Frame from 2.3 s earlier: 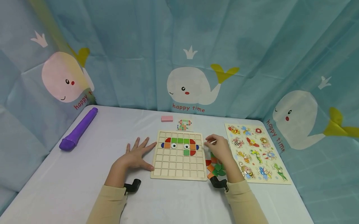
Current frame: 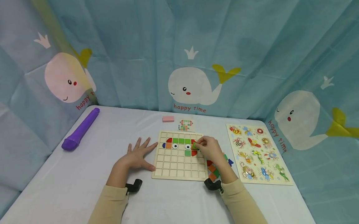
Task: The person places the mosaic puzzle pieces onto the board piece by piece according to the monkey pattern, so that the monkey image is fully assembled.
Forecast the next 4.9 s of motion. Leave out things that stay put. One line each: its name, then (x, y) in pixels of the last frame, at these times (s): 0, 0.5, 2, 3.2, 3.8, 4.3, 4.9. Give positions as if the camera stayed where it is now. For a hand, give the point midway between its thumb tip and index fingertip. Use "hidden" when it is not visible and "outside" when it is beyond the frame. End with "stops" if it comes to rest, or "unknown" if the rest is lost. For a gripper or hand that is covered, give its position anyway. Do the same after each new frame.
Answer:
light green square tile: (194, 147) (181, 149) (174, 152) stops
red quarter-circle tile: (209, 163) hidden hidden (209, 163) (210, 162) (206, 152) (188, 148)
right hand: (192, 146) (178, 149) (179, 152) (205, 163) (206, 165) (201, 155) (185, 150)

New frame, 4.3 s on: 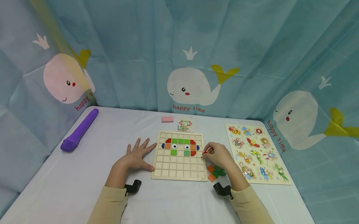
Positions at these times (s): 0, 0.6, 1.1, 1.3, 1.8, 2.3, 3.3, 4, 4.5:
red quarter-circle tile: (205, 152) (187, 148) (177, 148) (173, 149) (167, 151) stops
right hand: (200, 155) (184, 151) (174, 150) (170, 151) (164, 152) (163, 152) (174, 148) (214, 153) (218, 156)

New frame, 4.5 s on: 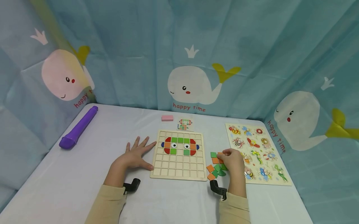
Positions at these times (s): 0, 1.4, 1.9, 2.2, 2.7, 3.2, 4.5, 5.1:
orange square tile: (220, 154) (192, 151) (179, 154) (174, 157) stops
right hand: (218, 155) (189, 151) (176, 153) (171, 156) (170, 158) (173, 156) (209, 157) (212, 161)

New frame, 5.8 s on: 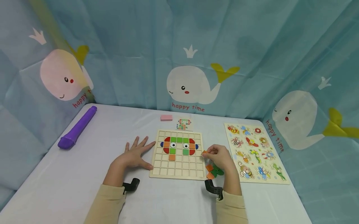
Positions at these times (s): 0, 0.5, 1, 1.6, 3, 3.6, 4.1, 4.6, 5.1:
orange square tile: (205, 154) (187, 154) (179, 157) stops
orange square tile: (221, 160) (221, 160) (221, 160) (221, 160) (221, 160) (222, 160) (219, 155) (212, 154) (200, 154)
right hand: (202, 156) (184, 154) (176, 157) (176, 157) (215, 155) (218, 162) (215, 158) (209, 156) (198, 154)

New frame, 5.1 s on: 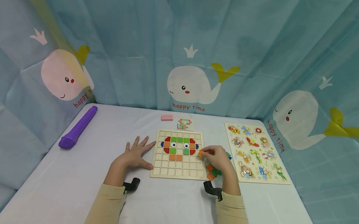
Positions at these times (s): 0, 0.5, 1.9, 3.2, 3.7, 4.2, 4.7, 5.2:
orange square tile: (201, 154) (188, 157) (179, 164) stops
orange square tile: (210, 167) hidden hidden (210, 168) (209, 167) (204, 160) (193, 161) (183, 165)
right hand: (198, 154) (186, 158) (178, 163) (207, 169) (207, 168) (202, 162) (189, 162) (181, 166)

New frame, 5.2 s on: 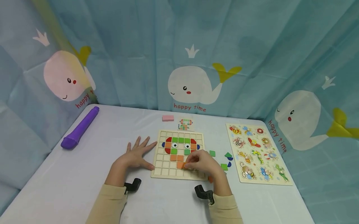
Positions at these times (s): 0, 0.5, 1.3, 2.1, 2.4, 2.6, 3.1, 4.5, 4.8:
orange square tile: (185, 166) (180, 170) stops
green square tile: (212, 153) (212, 153) (212, 153) (212, 153) (212, 153) (212, 153) (212, 154) (200, 151) (192, 152)
right hand: (182, 167) (178, 171) (177, 173) (184, 166) (190, 161) (196, 159) (205, 156) (196, 154) (189, 154)

